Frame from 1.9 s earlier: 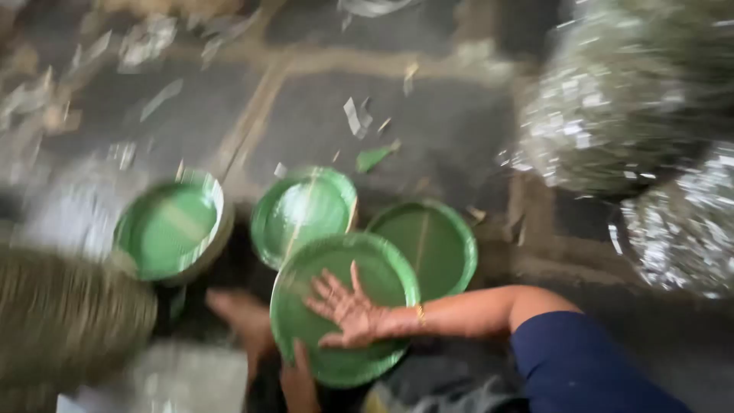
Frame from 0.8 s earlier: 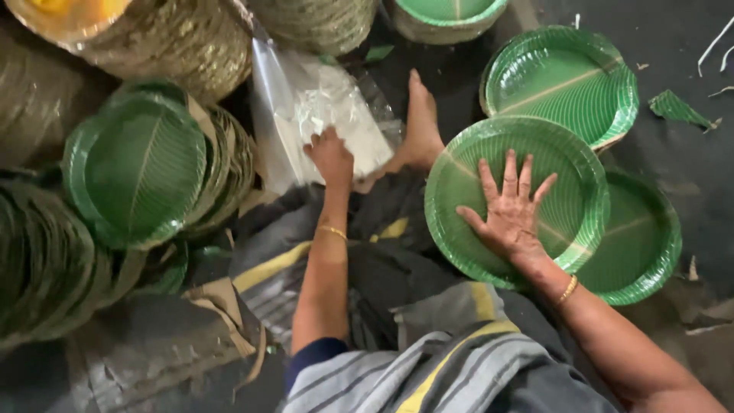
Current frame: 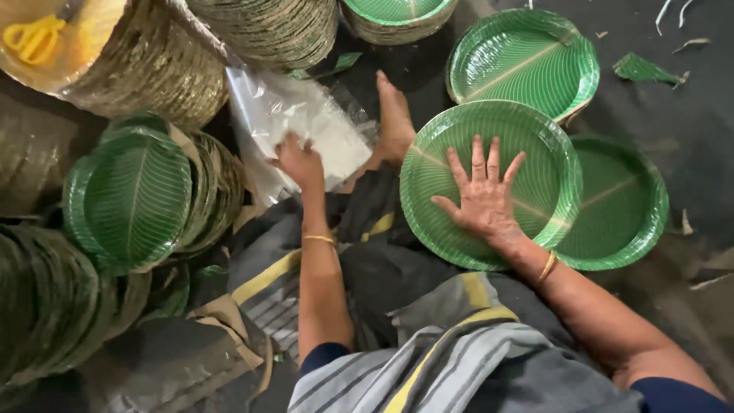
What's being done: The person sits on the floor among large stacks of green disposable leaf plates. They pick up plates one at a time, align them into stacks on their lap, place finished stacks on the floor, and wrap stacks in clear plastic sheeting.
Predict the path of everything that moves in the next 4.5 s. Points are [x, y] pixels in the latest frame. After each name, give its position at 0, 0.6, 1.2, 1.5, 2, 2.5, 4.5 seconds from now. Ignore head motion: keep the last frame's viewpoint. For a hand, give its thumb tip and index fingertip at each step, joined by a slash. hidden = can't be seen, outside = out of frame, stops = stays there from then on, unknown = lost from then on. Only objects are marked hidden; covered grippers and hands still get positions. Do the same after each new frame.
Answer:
stack of green leaf plates: [491, 185] [487, 185] [483, 202] stops
clear plastic bag: [300, 128] [293, 129] [481, 160] [475, 159] [445, 173] [450, 169] [404, 180]
left hand: [307, 144]/[296, 137] [290, 157]/[294, 161] [457, 173]/[429, 137] [388, 160]/[382, 158] [339, 193]/[353, 189] [363, 180]/[363, 164] unknown
right hand: [434, 199]/[453, 149] [432, 200]/[447, 150] [523, 175]/[524, 152] [501, 188]/[541, 133] [538, 160]/[536, 147] [542, 167]/[547, 143] [457, 223]/[497, 161]

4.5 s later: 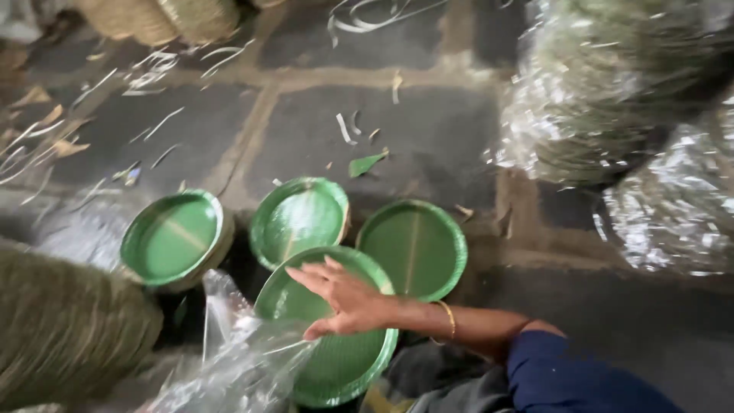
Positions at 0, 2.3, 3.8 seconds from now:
clear plastic bag: [235, 361] [138, 241] [258, 272]
right hand: [304, 345]/[288, 285] [264, 173]/[258, 131] [326, 234]/[306, 232]

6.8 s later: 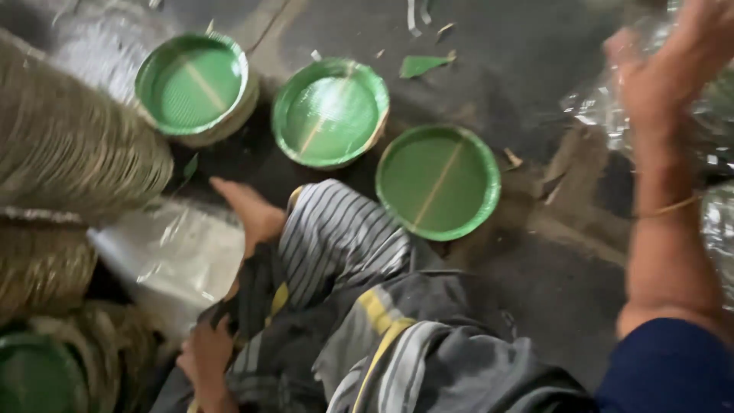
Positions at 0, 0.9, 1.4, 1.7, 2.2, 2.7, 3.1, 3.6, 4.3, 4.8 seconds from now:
green leaf plate: [438, 182] [430, 162] [443, 150] [457, 147] [452, 148] [455, 148] [451, 147] [397, 148] stops
small bunch of green leaf plates: [330, 112] [330, 112] [330, 112] [330, 112] [332, 97] [324, 78] [226, 94] [219, 202] [256, 198] [313, 220]
green leaf plate: hidden hidden hidden hidden hidden [341, 96] [343, 118] stops
green leaf plate: hidden hidden hidden hidden hidden hidden hidden hidden [285, 182] [448, 108]
left hand: [225, 317]/[210, 334] [267, 281]/[257, 271] [256, 268]/[248, 259] [296, 211]/[287, 197] [323, 165]/[324, 160] [302, 139]/[293, 134] [177, 174]/[174, 167] [217, 231]/[215, 214] [315, 250]/[307, 255] [261, 264]/[265, 245]

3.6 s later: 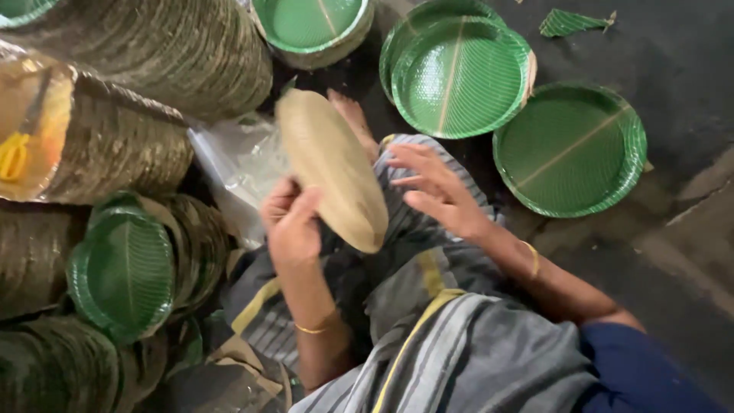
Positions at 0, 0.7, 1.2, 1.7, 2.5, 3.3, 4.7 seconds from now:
green leaf plate: [570, 150] [570, 150] [570, 150] [568, 150] [566, 150] [444, 145] hidden
small bunch of green leaf plates: [330, 170] [372, 174] [414, 206] [422, 193] [352, 227] [363, 257] [414, 207]
green leaf plate: hidden [395, 159] [583, 101] [567, 140] [565, 147] [394, 135] hidden
left hand: [307, 192]/[307, 174] [400, 233]/[390, 236] [338, 232]/[345, 214] [337, 197]/[336, 179] [507, 209]/[512, 206] [299, 167]/[296, 160] [369, 232]/[352, 222]
right hand: [405, 199]/[396, 150] [406, 203]/[408, 151] [624, 130]/[690, 86] [486, 196]/[485, 139] [387, 235]/[370, 216] [398, 228]/[393, 211] [476, 213]/[461, 178]

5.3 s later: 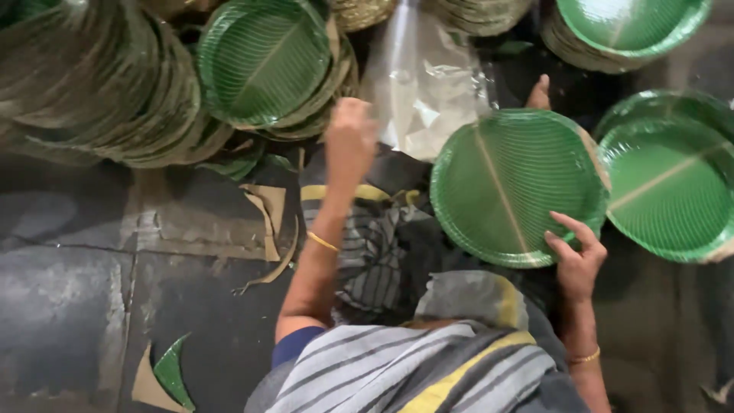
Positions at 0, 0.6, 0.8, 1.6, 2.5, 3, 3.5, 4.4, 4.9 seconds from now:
small bunch of green leaf plates: [520, 188] [490, 202] [477, 210] [463, 221] [463, 221] [465, 207] [467, 203] [472, 192] [467, 182]
thick bunch of green leaf plates: hidden hidden outside outside outside outside [489, 163] [428, 176] [421, 183]
left hand: [380, 124]/[370, 107] [264, 108]/[266, 110] [311, 50]/[307, 47] outside outside [444, 86]/[451, 75] [426, 250]/[442, 235] [429, 225]/[434, 213] [423, 235]/[422, 215]
right hand: [548, 236]/[556, 215] [529, 235]/[537, 216] [519, 241]/[526, 221] [506, 256]/[510, 237] [504, 256]/[507, 237] [526, 237]/[516, 221] [548, 221]/[552, 203] [462, 214]/[468, 177] [427, 245]/[461, 181]

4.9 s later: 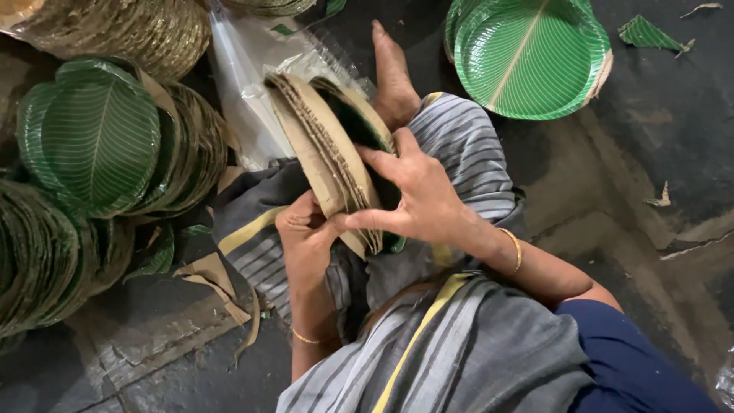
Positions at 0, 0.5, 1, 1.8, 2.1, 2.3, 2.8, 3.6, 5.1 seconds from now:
small bunch of green leaf plates: [361, 143] [353, 151] [354, 150] [353, 152] [359, 154] [361, 154] [375, 150] hidden hidden
thick bunch of green leaf plates: [323, 163] [315, 168] [317, 171] [317, 179] [321, 183] [323, 183] [334, 180] [387, 163] [380, 152]
few brown-backed leaf plates: hidden hidden hidden hidden hidden hidden [310, 180] [176, 107] hidden
left hand: [351, 213]/[342, 194] [347, 205]/[338, 197] [342, 208]/[342, 196] [362, 227]/[347, 215] [355, 223]/[342, 225] [359, 228]/[343, 228] [357, 228]/[355, 208] [130, 131]/[132, 133] [359, 172]/[346, 185]
right hand: [350, 224]/[356, 145] [354, 239]/[351, 159] [355, 226]/[356, 167] [366, 210]/[357, 174] [360, 230]/[357, 175] [366, 224]/[361, 175] [381, 211]/[375, 172] [471, 164]/[456, 170] [437, 171]/[442, 155]

